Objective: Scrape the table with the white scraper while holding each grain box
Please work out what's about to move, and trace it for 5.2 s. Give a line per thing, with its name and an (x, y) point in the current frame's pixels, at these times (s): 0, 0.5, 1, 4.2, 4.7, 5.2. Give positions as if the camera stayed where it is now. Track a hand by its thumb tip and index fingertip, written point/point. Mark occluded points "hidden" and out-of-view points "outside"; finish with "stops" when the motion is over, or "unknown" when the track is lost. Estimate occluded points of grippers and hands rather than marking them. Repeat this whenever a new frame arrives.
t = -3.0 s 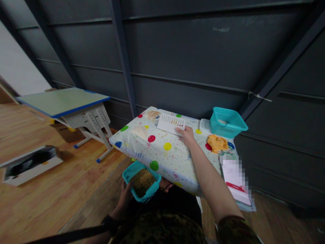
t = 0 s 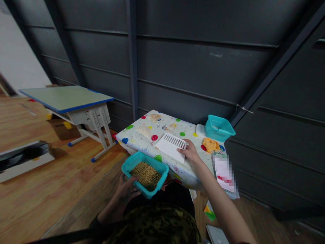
white slotted scraper: (171, 146) (169, 153) (176, 136) (178, 134) (174, 138) (175, 145)
right hand: (178, 150)/(181, 141) (175, 156)/(181, 145) (179, 138)/(183, 129) (184, 136)/(187, 128) (180, 140)/(183, 133) (180, 147)/(185, 142)

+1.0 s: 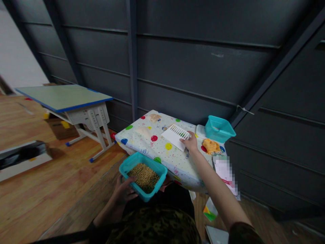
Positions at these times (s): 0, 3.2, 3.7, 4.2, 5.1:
white slotted scraper: (176, 136) (178, 134) (174, 138) (175, 146) (175, 147)
left hand: (138, 175)/(127, 173) (132, 178)/(124, 174) (135, 177)/(124, 173) stops
right hand: (179, 138)/(183, 130) (184, 137)/(187, 129) (181, 141)/(184, 133) (181, 148)/(185, 143) (179, 148)/(184, 141)

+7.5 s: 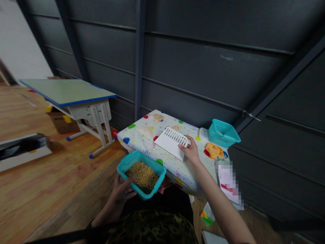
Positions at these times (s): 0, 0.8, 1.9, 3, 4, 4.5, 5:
white slotted scraper: (173, 142) (183, 129) (175, 131) (173, 131) (172, 134) (172, 135) (177, 137)
teal box of yellow and green beans: (142, 175) (139, 177) (138, 181) stops
left hand: (137, 176)/(125, 172) (134, 179)/(123, 174) (132, 182)/(127, 179) stops
right hand: (178, 146)/(183, 137) (187, 132)/(192, 126) (179, 132)/(183, 125) (179, 134)/(182, 127) (178, 136)/(180, 128) (179, 136)/(181, 129) (183, 139)/(186, 133)

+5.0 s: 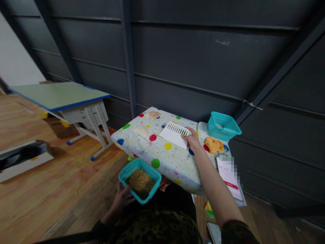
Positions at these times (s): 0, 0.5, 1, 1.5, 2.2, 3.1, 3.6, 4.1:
white slotted scraper: (175, 134) (174, 137) (172, 145) (165, 156) (169, 129) (168, 133) (168, 133) (166, 142)
left hand: (133, 183)/(125, 179) (135, 181)/(125, 177) (135, 178)/(125, 175) (137, 176)/(125, 173) unknown
right hand: (181, 136)/(184, 129) (181, 140)/(184, 132) (178, 147)/(183, 139) (172, 157)/(176, 146) (175, 132)/(178, 124) (176, 133)/(177, 125) (175, 134)/(176, 126) (173, 143)/(176, 134)

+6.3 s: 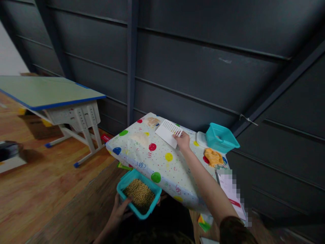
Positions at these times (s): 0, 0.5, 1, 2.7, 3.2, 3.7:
white slotted scraper: (169, 133) (167, 134) (161, 130) (171, 140) (169, 143) (167, 153)
right hand: (173, 135)/(174, 133) (172, 138)/(174, 135) (168, 132)/(172, 134) (177, 142)/(183, 148) (175, 145)/(178, 147) (173, 155)/(175, 156)

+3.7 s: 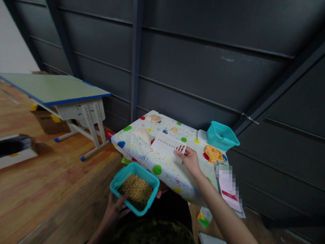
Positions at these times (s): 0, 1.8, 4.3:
white slotted scraper: (168, 148) (182, 136) (152, 132)
right hand: (174, 150)/(176, 151) (183, 141)/(185, 144) (155, 141)/(153, 139)

